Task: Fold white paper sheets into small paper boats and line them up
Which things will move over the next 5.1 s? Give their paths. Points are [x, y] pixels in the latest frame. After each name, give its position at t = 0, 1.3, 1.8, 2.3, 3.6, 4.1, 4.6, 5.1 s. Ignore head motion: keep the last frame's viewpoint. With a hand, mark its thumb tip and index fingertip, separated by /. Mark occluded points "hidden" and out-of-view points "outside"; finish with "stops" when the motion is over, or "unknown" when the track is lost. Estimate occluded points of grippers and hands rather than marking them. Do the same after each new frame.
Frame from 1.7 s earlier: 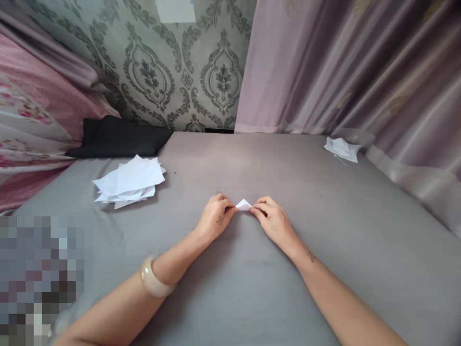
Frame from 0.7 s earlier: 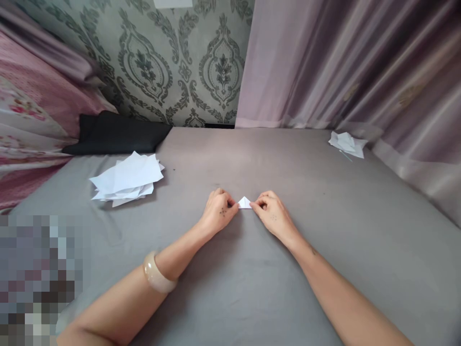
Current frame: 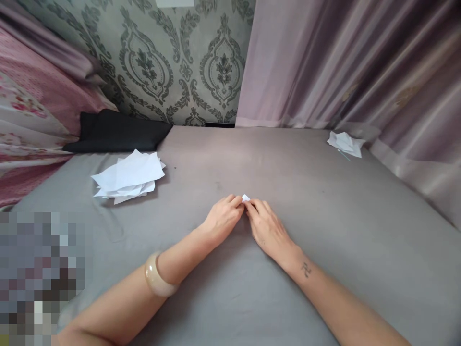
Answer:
small white folded paper boat: [246, 199] [246, 201] [248, 203] [249, 198] [257, 214] [257, 220] [254, 204] [251, 206]
left hand: [241, 211]/[241, 214] [240, 204]/[240, 197] [247, 203]/[244, 202] [251, 203]/[245, 203] [256, 211]/[248, 222] [259, 221]/[251, 220] [255, 209]/[247, 206] [254, 206]/[253, 206]
right hand: [251, 214]/[241, 203] [247, 204]/[247, 199] [253, 205]/[250, 199] [261, 200]/[259, 197] [261, 217]/[254, 220] [260, 218]/[256, 221] [256, 208]/[258, 205] [253, 209]/[251, 204]

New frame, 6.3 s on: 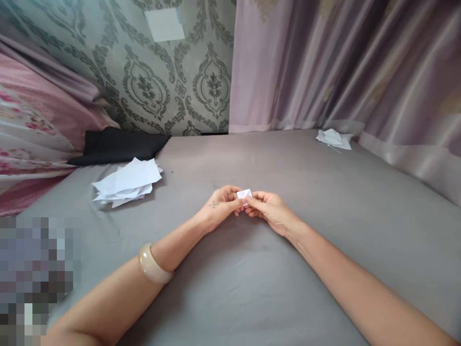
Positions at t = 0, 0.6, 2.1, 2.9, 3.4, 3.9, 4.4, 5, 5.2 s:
small white folded paper boat: [245, 197] [251, 203] [246, 202] [245, 202] [244, 202] [239, 206] [239, 202] [240, 197] [239, 196]
left hand: [250, 200]/[245, 194] [245, 203]/[252, 200] [244, 204]/[249, 199] [243, 202]/[245, 201] [243, 203]/[248, 201] [242, 204]/[247, 203] [242, 201]/[243, 199] [233, 193]/[237, 191] [228, 192]/[231, 191]

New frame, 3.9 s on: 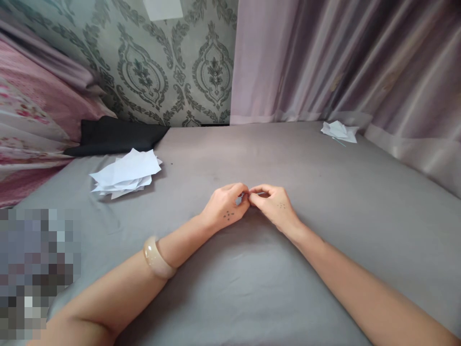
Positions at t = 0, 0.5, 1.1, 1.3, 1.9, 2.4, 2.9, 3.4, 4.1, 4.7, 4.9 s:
small white folded paper boat: [241, 199] [241, 195] [242, 190] [241, 188] [241, 190] [240, 190] [242, 188] [241, 191] [242, 183] stops
left hand: [244, 197]/[250, 196] [244, 194]/[246, 192] [235, 185]/[239, 184] [230, 185]/[232, 184] [230, 193]/[238, 192] [235, 194]/[233, 194] [239, 187]/[230, 185] [237, 188]/[228, 186] [242, 183]/[239, 183] [243, 181]/[238, 189] [238, 174]/[237, 187]
right hand: [250, 196]/[247, 194] [248, 190]/[247, 192] [249, 186]/[248, 186] [252, 187]/[249, 187] [253, 193]/[243, 193] [247, 195]/[249, 198] [245, 188]/[248, 191] [244, 190]/[252, 193] [244, 185]/[251, 180] [241, 188]/[239, 194] [239, 188]/[234, 195]

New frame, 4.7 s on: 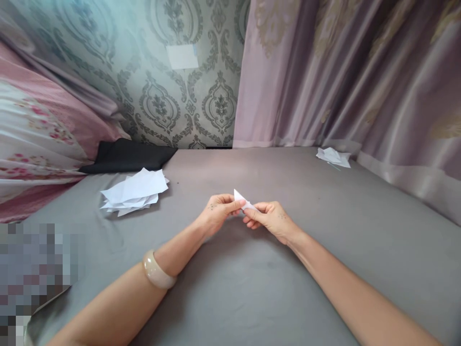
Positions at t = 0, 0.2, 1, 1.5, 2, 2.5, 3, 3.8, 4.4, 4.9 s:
small white folded paper boat: [244, 202] [242, 201] [244, 205] [241, 208] [244, 212] [247, 219] [248, 218] [240, 202] [242, 206] [246, 208]
left hand: [246, 202]/[241, 209] [241, 195]/[240, 207] [242, 197]/[241, 196] [238, 206]/[246, 199] [244, 207]/[243, 215] [245, 215]/[244, 219] [247, 209]/[243, 219] [236, 197]/[237, 201] [234, 207]/[241, 201] [240, 204]/[244, 212]
right hand: [244, 208]/[241, 214] [242, 208]/[237, 215] [242, 212]/[237, 215] [242, 208]/[239, 215] [247, 210]/[243, 215] [248, 204]/[242, 203] [250, 203]/[243, 207] [241, 208]/[237, 215] [250, 211]/[249, 214] [253, 209]/[249, 216]

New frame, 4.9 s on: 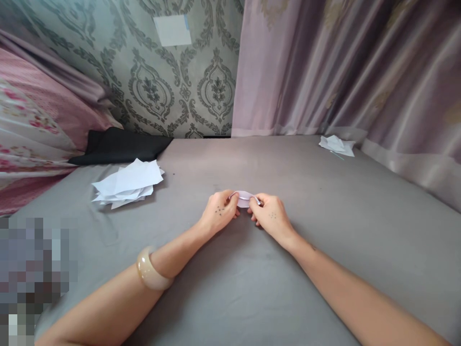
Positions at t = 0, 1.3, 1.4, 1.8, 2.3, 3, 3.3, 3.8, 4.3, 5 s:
small white folded paper boat: [244, 199] [244, 201] [244, 201] [236, 199] [276, 171] [295, 164] [295, 163] [301, 162] stops
left hand: [239, 195]/[243, 204] [237, 197]/[237, 210] [237, 197]/[237, 210] [234, 195]/[235, 202] [237, 188]/[235, 197] [236, 191]/[236, 198] [235, 192]/[235, 200] [233, 192]/[235, 198] [235, 194]/[236, 198] [220, 190]/[223, 192]
right hand: [252, 200]/[248, 207] [248, 204]/[247, 212] [248, 203]/[246, 212] [248, 207]/[242, 205] [282, 182]/[277, 185] [300, 173]/[301, 162] [303, 175]/[304, 164] [306, 167]/[302, 167] [311, 176]/[310, 170] [265, 203]/[261, 202]

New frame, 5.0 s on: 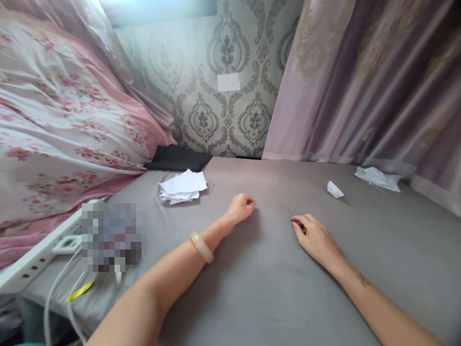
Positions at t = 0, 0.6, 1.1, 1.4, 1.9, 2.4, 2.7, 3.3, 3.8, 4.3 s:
white paper sheet: hidden [187, 181] [210, 169] [275, 214] [277, 227] [275, 228] [275, 223] stops
left hand: [253, 205]/[255, 207] [203, 190]/[197, 186] [206, 176]/[211, 170] [259, 214]/[272, 216] [265, 237]/[273, 238] [267, 241]/[276, 241] [264, 229]/[263, 231] [264, 221]/[254, 229] [261, 228]/[277, 224] [263, 233]/[264, 223]
right hand: [295, 224]/[290, 222] [294, 224]/[290, 222] [293, 223]/[289, 221] [294, 226]/[300, 202] [293, 237]/[279, 223] [293, 249]/[279, 243] [290, 237]/[282, 238] [290, 227]/[299, 242] [295, 237]/[271, 221] [303, 241]/[284, 222]

